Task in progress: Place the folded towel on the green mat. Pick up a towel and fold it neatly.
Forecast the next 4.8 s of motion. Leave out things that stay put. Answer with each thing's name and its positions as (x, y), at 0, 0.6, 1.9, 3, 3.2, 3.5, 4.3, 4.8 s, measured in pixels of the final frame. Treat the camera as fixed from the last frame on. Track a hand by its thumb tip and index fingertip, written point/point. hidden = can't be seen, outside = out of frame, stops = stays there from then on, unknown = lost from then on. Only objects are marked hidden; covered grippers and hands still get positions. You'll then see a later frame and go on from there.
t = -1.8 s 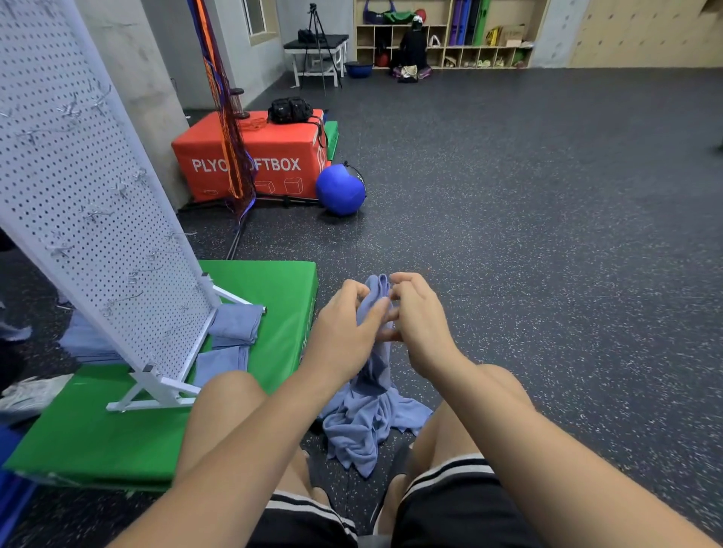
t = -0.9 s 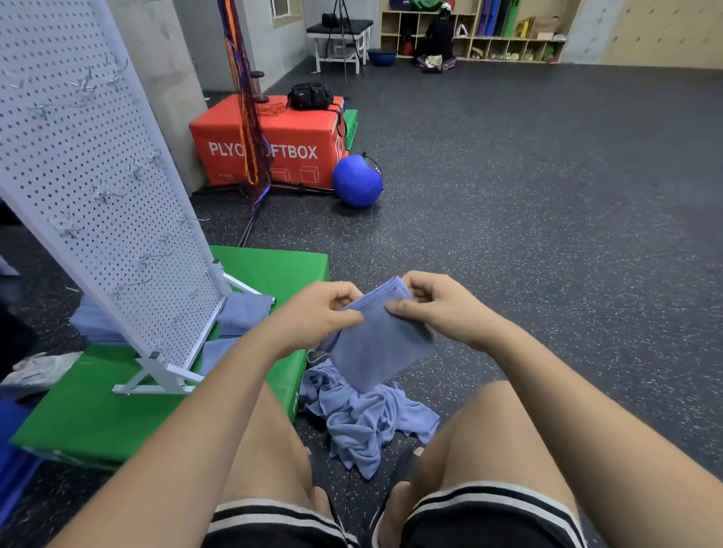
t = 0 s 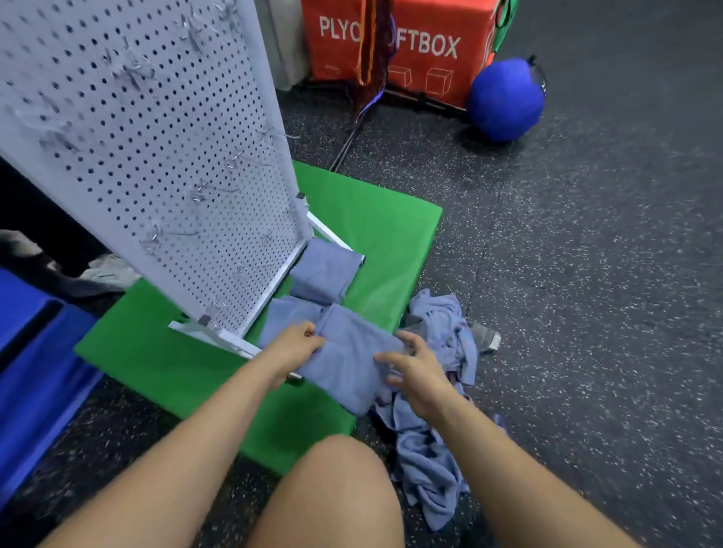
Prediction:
blue towel: (348, 357) (300, 320) stops
blue towel: hidden hidden (431, 427) (567, 319) (648, 333) (711, 420) (720, 378) (658, 400)
left hand: (322, 343)/(316, 344) (267, 319)/(267, 319) (416, 423)/(420, 412) (580, 219)/(594, 229) outside outside (637, 272)/(640, 268) (505, 251)/(524, 262)
right hand: (374, 357)/(390, 338) (321, 318)/(335, 309) (435, 444)/(451, 436) (616, 278)/(627, 292) outside outside outside outside

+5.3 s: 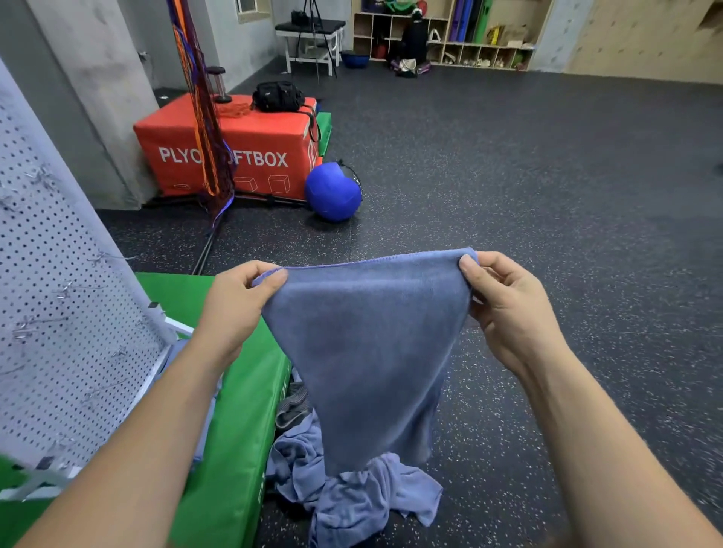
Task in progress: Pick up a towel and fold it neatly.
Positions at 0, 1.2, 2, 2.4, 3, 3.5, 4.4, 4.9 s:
blue towel: (371, 350) (367, 412) (375, 375) (345, 381) (350, 351) (338, 355) (350, 363) (354, 376)
left hand: (284, 275)/(285, 281) (371, 307)/(373, 307) (363, 293)/(368, 287) (363, 299)/(366, 290) (323, 284)/(331, 274) (320, 286)/(327, 276) (330, 300)/(340, 289) (329, 298)/(338, 290)
right hand: (463, 262)/(458, 264) (393, 306)/(401, 317) (380, 317)/(369, 294) (384, 324)/(361, 292) (399, 342)/(386, 322) (384, 363)/(353, 328) (395, 376)/(402, 369) (395, 388)/(397, 382)

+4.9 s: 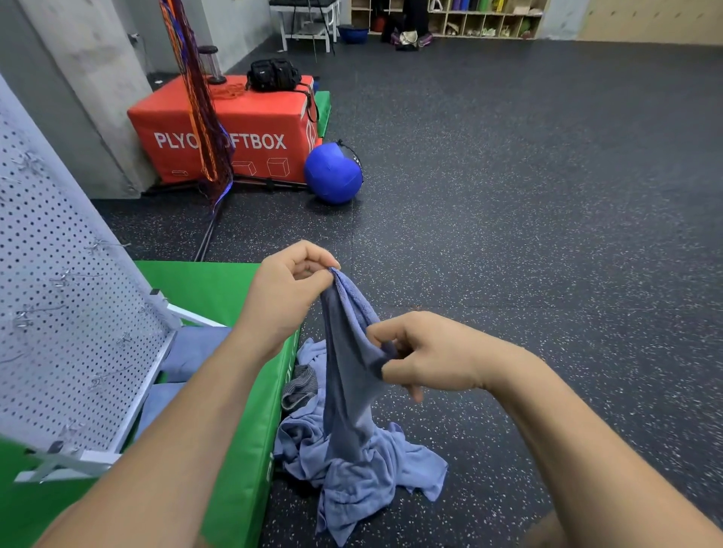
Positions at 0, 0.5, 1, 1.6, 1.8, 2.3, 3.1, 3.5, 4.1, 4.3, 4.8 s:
blue towel: (352, 356) (348, 352) (352, 346) (363, 338) (374, 343) (361, 364) (413, 341) (405, 341) (427, 318) (427, 312) (391, 357)
left hand: (326, 278)/(334, 269) (317, 279)/(329, 270) (318, 281)/(329, 271) (313, 272)/(320, 261) (336, 279)/(340, 269) (372, 298)/(375, 291) (405, 324)/(401, 298) (402, 321)/(399, 315) (382, 353)/(379, 350) (379, 347)/(373, 343) (368, 323)/(371, 315)
right hand: (394, 367)/(396, 361) (401, 361)/(398, 349) (399, 334)/(407, 328) (421, 296)/(431, 289) (427, 301)/(420, 272) (380, 306)/(382, 293) (427, 247)/(429, 256) (426, 245)/(426, 254) (499, 201)/(492, 207) (509, 196)/(500, 203) (381, 308)/(381, 288)

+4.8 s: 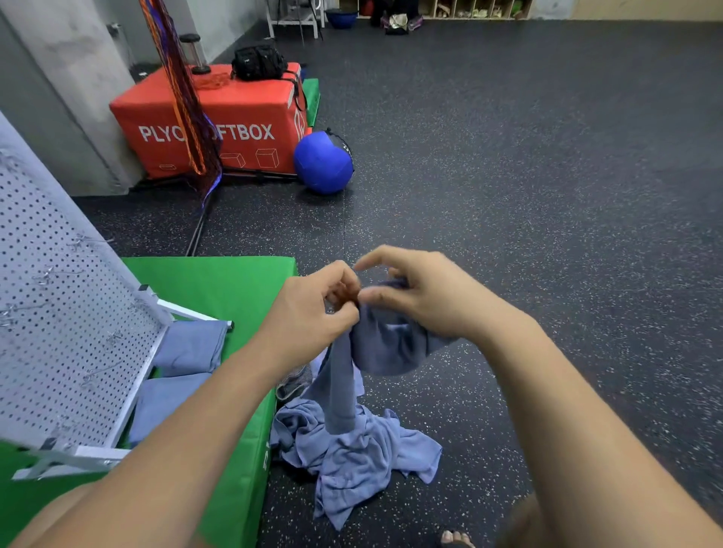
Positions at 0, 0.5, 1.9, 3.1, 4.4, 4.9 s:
blue towel: (373, 342) (386, 335) (396, 295) (386, 291) (375, 332) (342, 348)
left hand: (350, 310)/(352, 302) (358, 326)/(355, 316) (366, 316)/(353, 317) (290, 299)/(274, 317) (298, 296)/(294, 296) (299, 295)/(300, 290)
right hand: (361, 294)/(361, 274) (375, 287)/(386, 289) (402, 239)/(413, 247) (481, 240)/(478, 248) (445, 269)/(454, 275) (395, 281)/(391, 274)

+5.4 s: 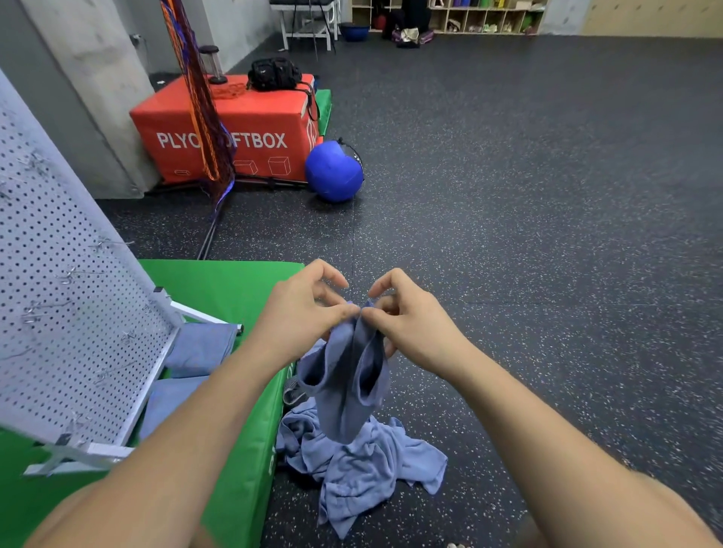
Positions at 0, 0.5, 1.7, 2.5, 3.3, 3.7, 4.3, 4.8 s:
blue towel: (347, 373) (345, 351) (395, 337) (366, 313) (368, 361) (398, 337) (411, 285) (407, 280)
left hand: (354, 309)/(343, 289) (350, 307)/(348, 291) (381, 323)/(364, 301) (333, 272)/(329, 275) (359, 302)/(348, 286) (375, 359)/(379, 344) (333, 314)/(328, 297) (316, 290)/(302, 284)
right hand: (368, 310)/(376, 298) (366, 311)/(368, 298) (396, 275)/(388, 264) (426, 270)/(422, 264) (359, 312)/(369, 309) (406, 278)/(414, 276) (486, 225)/(490, 226) (502, 224)/(505, 228)

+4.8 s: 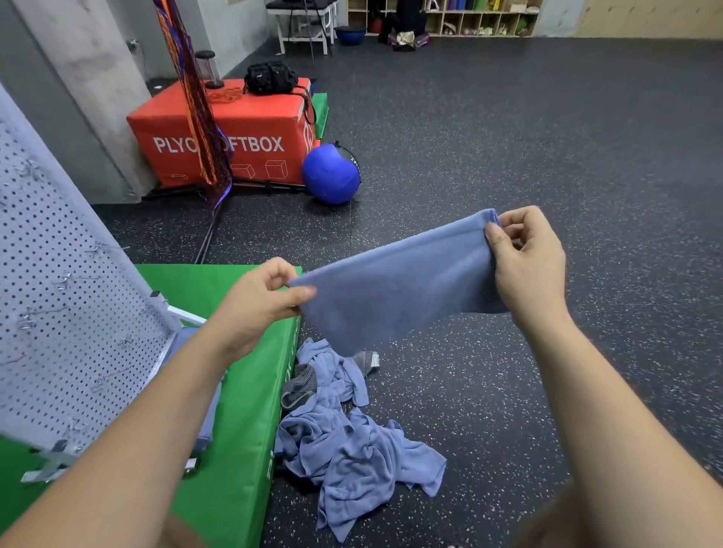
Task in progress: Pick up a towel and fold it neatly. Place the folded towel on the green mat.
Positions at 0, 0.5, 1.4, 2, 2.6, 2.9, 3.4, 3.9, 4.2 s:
blue towel: (401, 282) (379, 302) (356, 312) (366, 325) (341, 313) (322, 331) (231, 378) (180, 407) (184, 409)
left hand: (311, 293)/(297, 287) (308, 270)/(288, 245) (330, 272)/(328, 254) (350, 310)/(353, 288) (313, 283)/(318, 271) (292, 312)/(294, 300) (213, 367)/(206, 366) (161, 396)/(155, 395) (162, 398)/(148, 389)
right hand: (494, 226)/(497, 229) (455, 239)/(460, 243) (345, 302)/(362, 280) (384, 294)/(373, 278) (385, 317)/(377, 305) (361, 318)/(363, 321) (247, 379)/(258, 359) (203, 406)/(210, 389) (217, 407)/(222, 393)

